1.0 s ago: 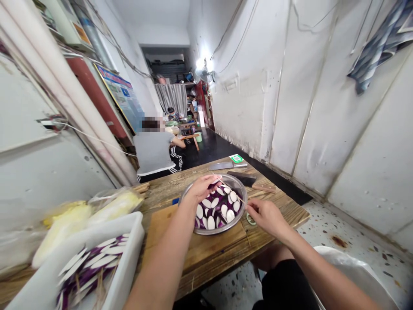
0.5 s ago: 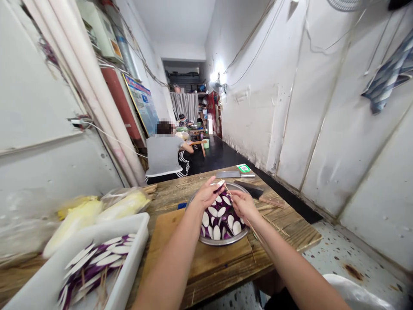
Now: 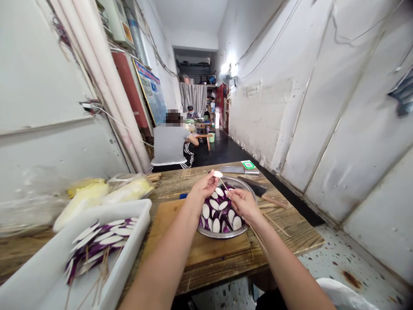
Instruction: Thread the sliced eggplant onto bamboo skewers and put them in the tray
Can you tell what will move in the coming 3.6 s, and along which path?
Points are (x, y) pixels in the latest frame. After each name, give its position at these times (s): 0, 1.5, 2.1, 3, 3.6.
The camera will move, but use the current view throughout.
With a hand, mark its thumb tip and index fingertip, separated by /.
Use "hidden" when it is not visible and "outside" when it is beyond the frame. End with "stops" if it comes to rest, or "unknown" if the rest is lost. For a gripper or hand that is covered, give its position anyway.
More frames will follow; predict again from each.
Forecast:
oval eggplant slice: (217, 174) (220, 174) (220, 175) (223, 176) (226, 177)
left hand: (214, 172)/(214, 172) (217, 175)/(218, 173) (217, 176)/(219, 173) (219, 177)/(221, 175) (222, 178)/(223, 176)

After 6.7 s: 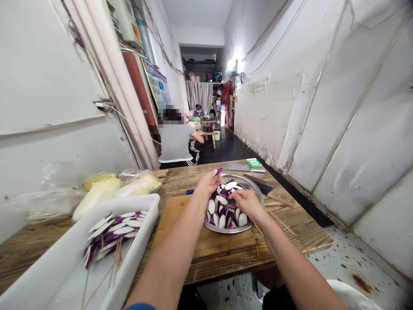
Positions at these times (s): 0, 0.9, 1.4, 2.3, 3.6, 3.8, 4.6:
bamboo skewer: (241, 204) (241, 204) (242, 204) (243, 201) (247, 198) stops
oval eggplant slice: (230, 186) (230, 186) (231, 186) (235, 182) (243, 179) (245, 178) (242, 179)
oval eggplant slice: (219, 172) (220, 172) (222, 174) (230, 176) (236, 174) (237, 174) (233, 176)
left hand: (216, 172)/(217, 171) (218, 172)/(219, 172) (221, 173)/(221, 173) (229, 173)/(230, 175) (227, 189)/(223, 186) (229, 195)/(231, 194) (227, 173)/(224, 167)

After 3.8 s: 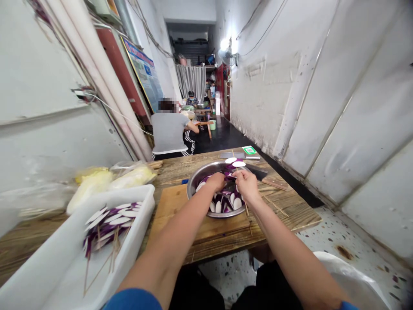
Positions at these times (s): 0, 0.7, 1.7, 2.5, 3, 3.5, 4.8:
bamboo skewer: (241, 183) (239, 184) hidden (235, 189) stops
oval eggplant slice: (239, 164) (235, 166) hidden (225, 172) stops
oval eggplant slice: (230, 161) (227, 163) hidden (215, 172) stops
left hand: (224, 183)/(225, 181) (221, 161)/(218, 155) (220, 163)/(220, 161) (212, 158)/(212, 158) (209, 159)/(214, 157) (210, 159)/(214, 157) (211, 162)/(213, 160)

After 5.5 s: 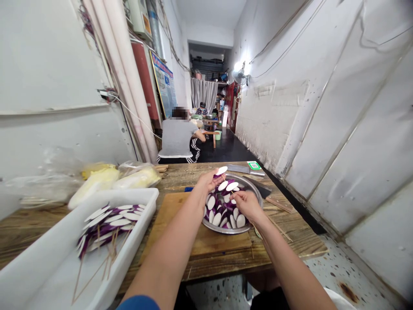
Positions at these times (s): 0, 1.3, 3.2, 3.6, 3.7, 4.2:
oval eggplant slice: (232, 186) (234, 186) (237, 181) (241, 179) stops
oval eggplant slice: (223, 185) (225, 185) (227, 179) (232, 176) stops
oval eggplant slice: (221, 171) (226, 174) (231, 170) (237, 168) stops
left hand: (219, 170)/(220, 169) (223, 173)/(226, 172) (224, 169)/(222, 167) (232, 196)/(231, 192) (232, 195)/(230, 192) (239, 175)/(240, 177)
right hand: (234, 195)/(229, 200) (235, 194)/(231, 199) (237, 189)/(233, 194) (242, 186)/(237, 191) stops

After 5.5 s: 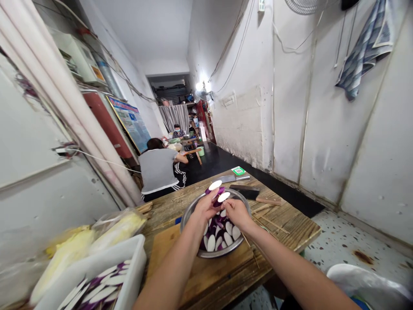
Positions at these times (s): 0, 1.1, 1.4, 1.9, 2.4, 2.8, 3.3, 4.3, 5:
oval eggplant slice: (223, 197) (228, 192) (232, 189) (226, 193) (223, 195) (219, 200) (219, 198) (219, 201) (218, 202)
oval eggplant slice: (216, 198) (219, 190) (224, 186) (217, 192) (214, 195) (209, 202) (210, 200) (209, 204) (209, 205)
oval eggplant slice: (215, 185) (221, 181) (227, 178) (219, 183) (214, 186) (209, 192) (210, 191) (208, 194) (208, 195)
left hand: (220, 189)/(220, 188) (211, 186)/(216, 187) (226, 218)/(223, 217) (221, 204)/(220, 206) (205, 188)/(204, 183) (202, 187)/(199, 185) (202, 188)/(195, 185) (200, 188)/(200, 187) (201, 188)/(201, 188)
right hand: (225, 203)/(221, 210) (228, 199)/(225, 204) (231, 194)/(228, 199) (226, 198)/(224, 204) (223, 200)/(222, 206) (219, 206)/(219, 212) (219, 205)/(219, 211) (219, 208)/(218, 214) (219, 209)/(218, 215)

